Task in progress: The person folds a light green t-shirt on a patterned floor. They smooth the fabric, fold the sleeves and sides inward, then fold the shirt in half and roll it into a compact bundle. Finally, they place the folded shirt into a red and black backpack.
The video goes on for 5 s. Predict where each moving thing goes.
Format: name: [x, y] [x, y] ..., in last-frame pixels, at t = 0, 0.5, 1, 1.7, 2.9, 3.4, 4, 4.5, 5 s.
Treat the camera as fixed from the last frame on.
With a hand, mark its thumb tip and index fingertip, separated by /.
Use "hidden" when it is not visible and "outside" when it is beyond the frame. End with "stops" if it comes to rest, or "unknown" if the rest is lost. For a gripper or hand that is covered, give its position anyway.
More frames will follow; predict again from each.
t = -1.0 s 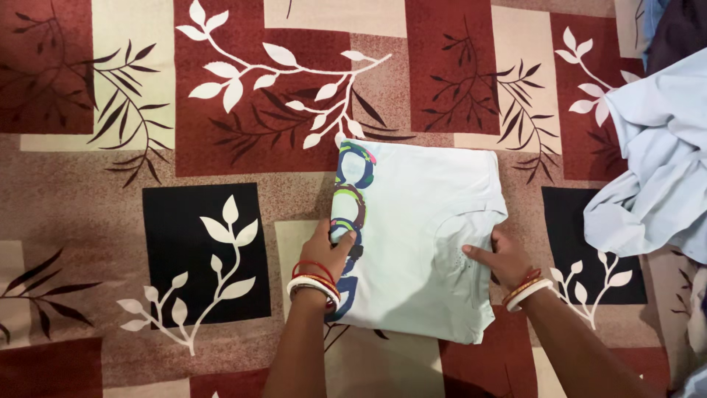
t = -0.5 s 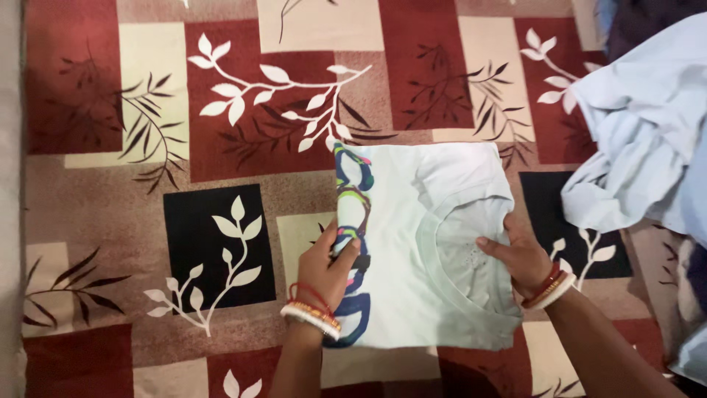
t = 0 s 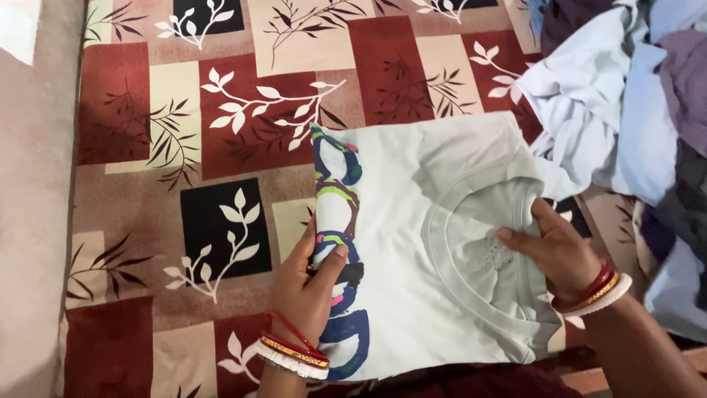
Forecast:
light green printed t-shirt: [425, 245] [465, 261] [507, 283] [562, 316] outside outside outside outside outside
left hand: [342, 246]/[326, 214] [371, 272]/[352, 226] [406, 284]/[389, 232] [462, 292]/[451, 241] [649, 320]/[642, 262] [700, 328]/[688, 270] outside outside outside
right hand: [501, 231]/[493, 207] [551, 245]/[538, 206] [597, 269]/[586, 231] [667, 328]/[661, 266] outside outside outside outside outside

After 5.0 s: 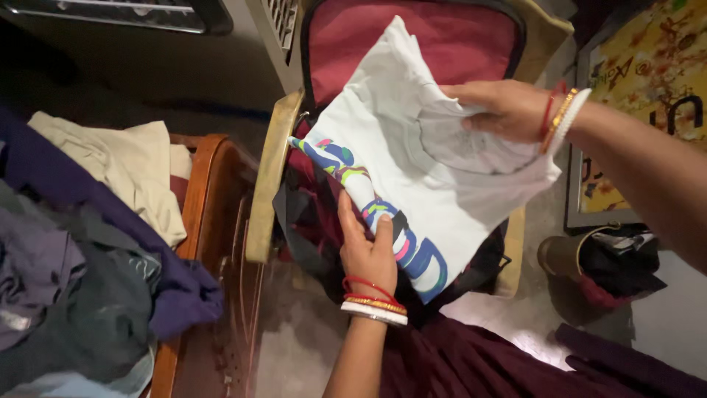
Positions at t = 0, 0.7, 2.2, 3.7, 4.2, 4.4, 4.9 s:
light green printed t-shirt: [418, 164] [382, 167] [390, 203] [382, 201] [376, 190] stops
left hand: [385, 216]/[347, 187] [393, 184]/[366, 172] [372, 233]/[364, 241] [414, 243]/[413, 231] [391, 195]/[376, 168] [385, 181]/[364, 149] [394, 190]/[358, 144]
right hand: [465, 126]/[433, 88] [420, 152]/[383, 144] [392, 172]/[387, 159] [415, 166]/[418, 166] [394, 180]/[397, 154] [402, 178]/[409, 146] [431, 180]/[440, 129]

